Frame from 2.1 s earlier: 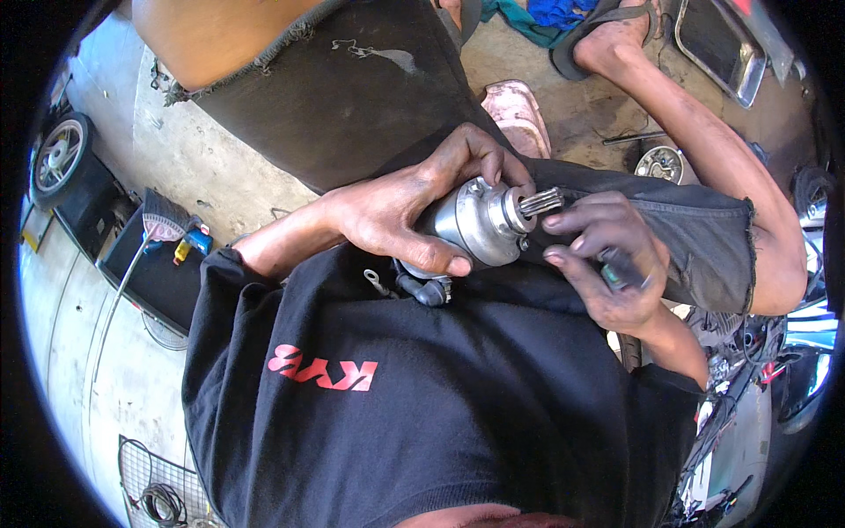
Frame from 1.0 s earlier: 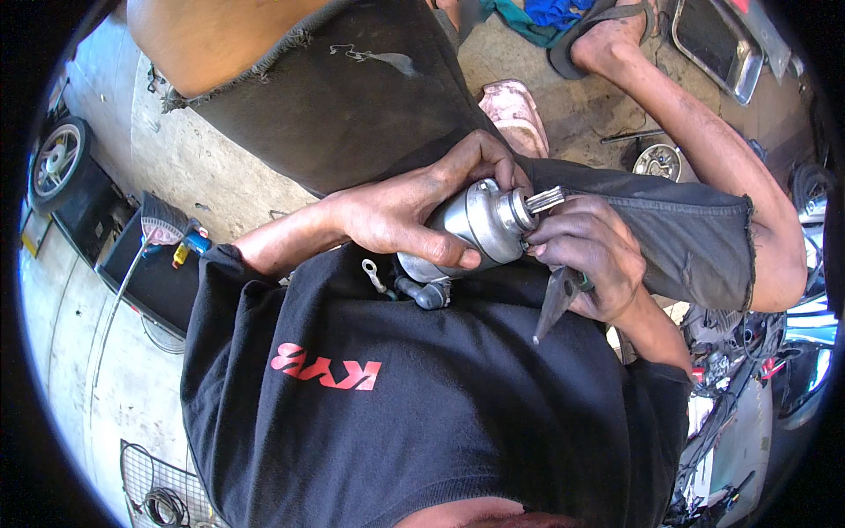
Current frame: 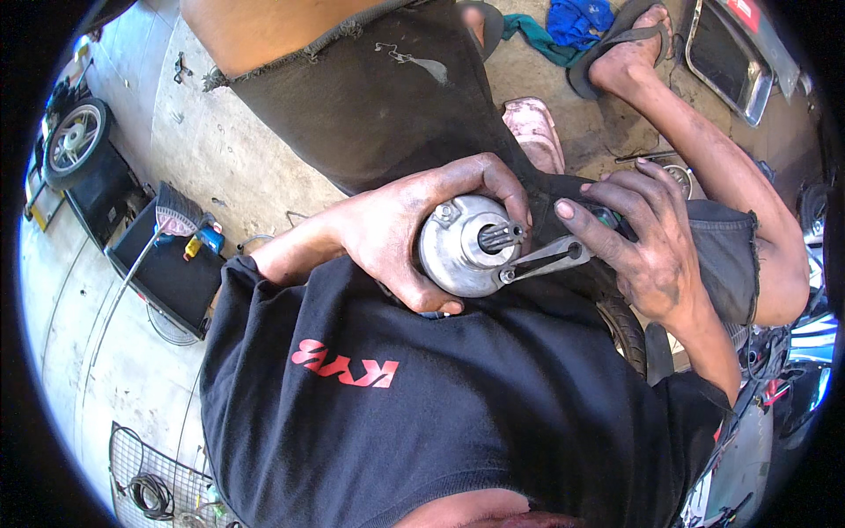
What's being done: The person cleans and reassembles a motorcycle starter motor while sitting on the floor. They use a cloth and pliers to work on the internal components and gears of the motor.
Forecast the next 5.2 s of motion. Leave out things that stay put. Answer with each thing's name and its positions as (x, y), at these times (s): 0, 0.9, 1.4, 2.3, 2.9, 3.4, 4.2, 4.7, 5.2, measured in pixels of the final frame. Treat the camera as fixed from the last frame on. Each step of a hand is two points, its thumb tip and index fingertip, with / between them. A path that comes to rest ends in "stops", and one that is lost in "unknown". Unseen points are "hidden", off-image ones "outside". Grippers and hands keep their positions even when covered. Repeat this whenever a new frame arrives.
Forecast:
silver starter motor: (467, 247) (463, 246) (471, 222) (471, 246) (471, 238) (477, 213) (472, 230) (467, 230) (474, 226)
green-handled needle-nose pliers: (577, 248) (571, 250) (567, 232) (572, 248) (568, 246) (569, 228) (564, 244) (557, 246) (557, 242)
left hand: (451, 312)/(520, 223) (476, 304)/(505, 206) (494, 253)/(491, 177) (472, 301)/(516, 221) (464, 292)/(518, 219) (485, 260)/(508, 185) (465, 290)/(506, 217) (470, 275)/(495, 206) (475, 268)/(498, 199)
right hand: (606, 239)/(555, 209) (597, 251)/(555, 208) (590, 253)/(560, 191) (602, 239)/(546, 211) (598, 247)/(545, 208) (605, 250)/(563, 195) (598, 251)/(549, 208) (596, 270)/(552, 215) (594, 277)/(560, 217)

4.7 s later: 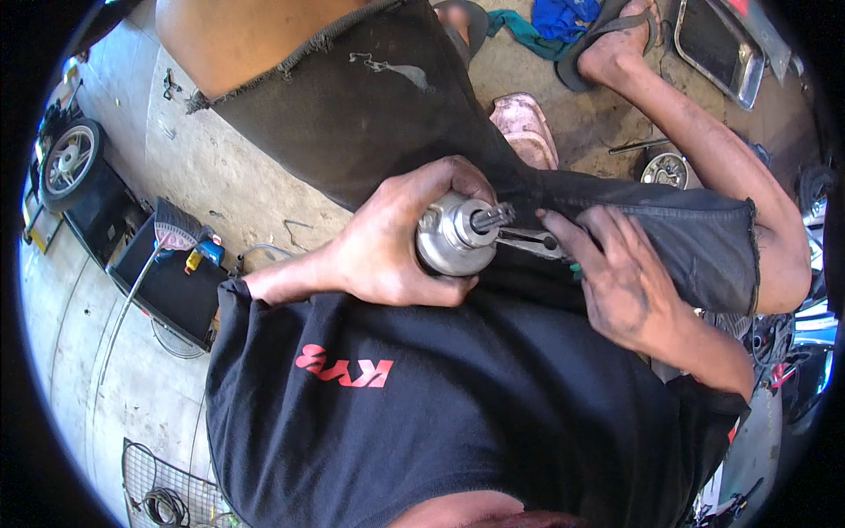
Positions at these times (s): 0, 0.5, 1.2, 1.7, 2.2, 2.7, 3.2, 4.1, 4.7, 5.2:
silver starter motor: (458, 235) (465, 231) (462, 229) (474, 213) (466, 231) (471, 253) (469, 239) (482, 214) (476, 230) (479, 222)
green-handled needle-nose pliers: (552, 246) (551, 242) (553, 240) (562, 228) (558, 248) (565, 252) (566, 244) (575, 231) (574, 246) (576, 232)
left hand: (464, 280)/(486, 210) (469, 272)/(489, 202) (468, 274)/(487, 203) (480, 257)/(496, 186) (468, 290)/(501, 218) (463, 312)/(511, 241) (470, 298)/(508, 222) (486, 273)/(510, 191) (485, 291)/(525, 215) (466, 275)/(526, 207)
right hand: (592, 268)/(545, 215) (590, 275)/(553, 216) (588, 264)/(546, 213) (588, 261)/(555, 214) (591, 261)/(554, 221) (593, 244)/(551, 218) (593, 246)/(550, 210) (606, 247)/(574, 205) (608, 253)/(568, 212) (611, 236)/(561, 193)

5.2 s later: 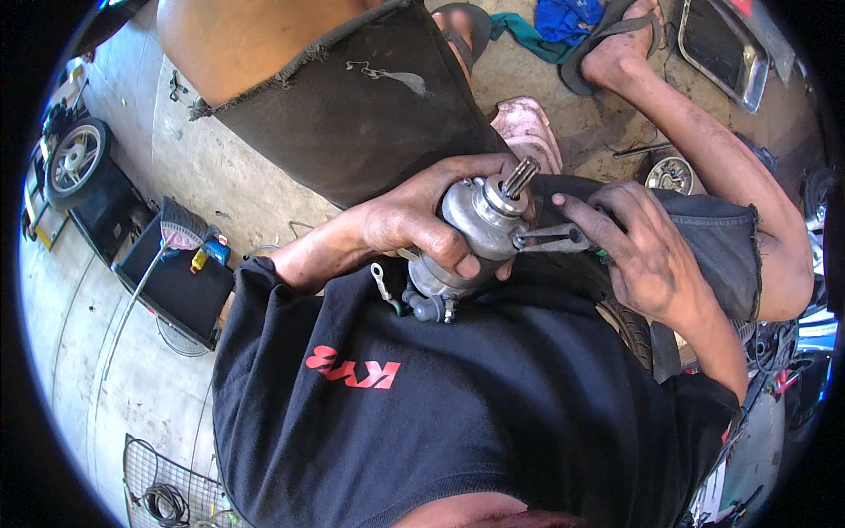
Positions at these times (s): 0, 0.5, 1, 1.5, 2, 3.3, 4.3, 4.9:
silver starter motor: (477, 227) (488, 211) (478, 233) (468, 242) (477, 217) (464, 238) (461, 253) (472, 217)
green-handled needle-nose pliers: (576, 238) (572, 233) (577, 250) (573, 255) (566, 237) (566, 247) (559, 257) (563, 242)
left hand: (463, 280)/(525, 212) (491, 261)/(512, 181) (471, 298)/(522, 217) (452, 309)/(514, 231) (484, 257)/(498, 178) (448, 308)/(507, 229) (442, 319)/(506, 248) (478, 267)/(491, 193)
right hand: (611, 241)/(561, 199) (611, 266)/(583, 213) (611, 255)/(573, 211) (602, 255)/(558, 216) (603, 274)/(574, 214) (600, 246)/(549, 208) (588, 257)/(544, 224) (590, 268)/(564, 222)

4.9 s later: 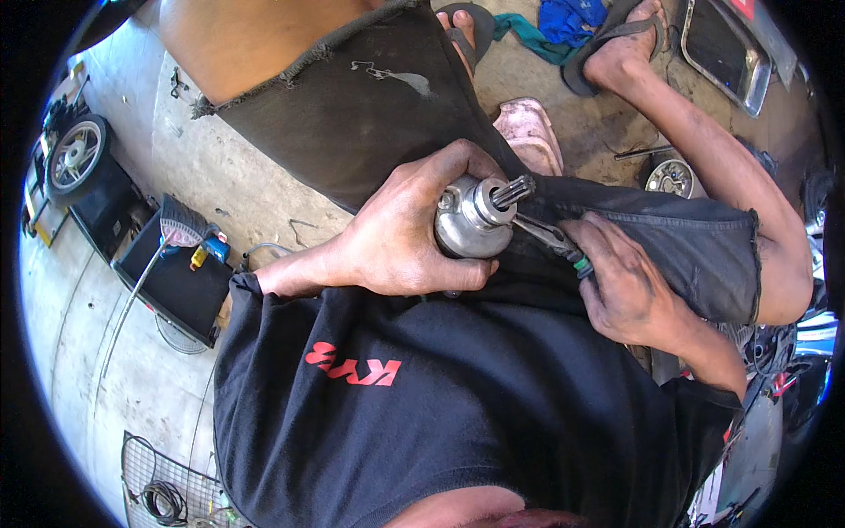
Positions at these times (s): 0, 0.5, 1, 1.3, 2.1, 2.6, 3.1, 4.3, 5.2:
silver starter motor: (474, 219) (484, 225) (486, 237) (486, 231) (474, 244) (477, 219) (472, 242) (473, 232) (474, 259)
green-handled needle-nose pliers: (564, 244) (586, 266) (548, 295) (593, 231) (559, 244) (570, 237) (565, 250) (571, 246) (556, 258)
left hand: (480, 269)/(493, 195) (481, 286)/(518, 207) (478, 294)/(519, 222) (485, 291)/(518, 215) (462, 300)/(513, 238) (480, 275)/(505, 197) (460, 310)/(513, 240) (468, 291)/(504, 219) (449, 316)/(505, 256)
right hand: (590, 270)/(566, 224) (540, 259)/(551, 230) (543, 282)/(532, 255) (553, 248)/(555, 202) (582, 233)/(547, 201) (602, 256)/(569, 206) (590, 247)/(548, 212) (604, 249)/(557, 209) (588, 246)/(542, 219)

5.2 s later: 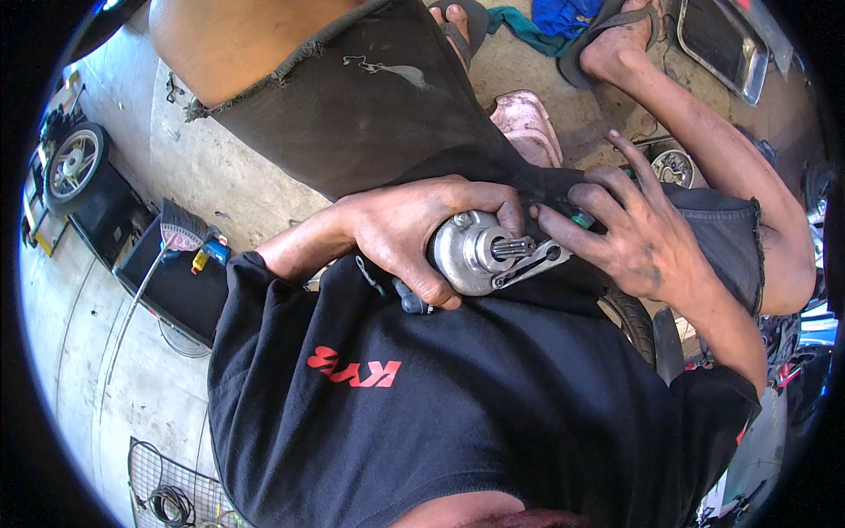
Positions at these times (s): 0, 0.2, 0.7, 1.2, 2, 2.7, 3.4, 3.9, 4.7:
silver starter motor: (473, 253) (470, 235) (490, 195) (479, 225) (486, 204) (478, 237) (484, 206) (475, 239) (486, 200)
green-handled needle-nose pliers: (556, 251) (563, 243) (574, 229) (568, 228) (599, 225) (565, 233) (580, 225) (560, 233) (585, 229)
left hand: (449, 311)/(505, 250) (462, 295)/(508, 225) (498, 247)/(513, 174) (470, 287)/(512, 213) (492, 264)/(520, 181) (462, 299)/(517, 233) (486, 267)/(522, 189) (455, 301)/(512, 233) (492, 251)/(526, 178)
right hand: (588, 239)/(541, 212) (593, 244)/(552, 208) (601, 260)/(583, 208) (598, 232)/(566, 194) (608, 244)/(589, 193) (595, 223)/(556, 194) (609, 241)/(578, 197) (591, 221)/(553, 194) (611, 256)/(582, 199)

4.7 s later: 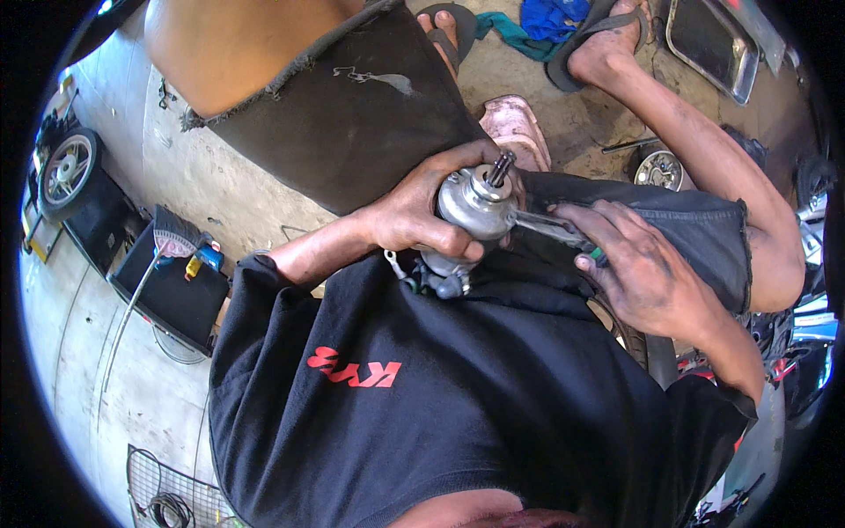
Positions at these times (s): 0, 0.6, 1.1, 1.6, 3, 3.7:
silver starter motor: (474, 207) (465, 238) (464, 246) (464, 247) (464, 224) (458, 244)
green-handled needle-nose pliers: (572, 234) (553, 231) (544, 230) (540, 245) (575, 223) (541, 228)
left hand: (479, 257)/(513, 184) (451, 295)/(509, 233) (443, 300)/(512, 227) (447, 300)/(507, 229) (468, 281)/(494, 200) (446, 305)/(496, 229)
right hand: (599, 260)/(569, 205) (590, 220)/(531, 194) (568, 214)/(519, 192) (566, 232)/(524, 210) (609, 226)/(561, 183) (573, 209)/(523, 193)

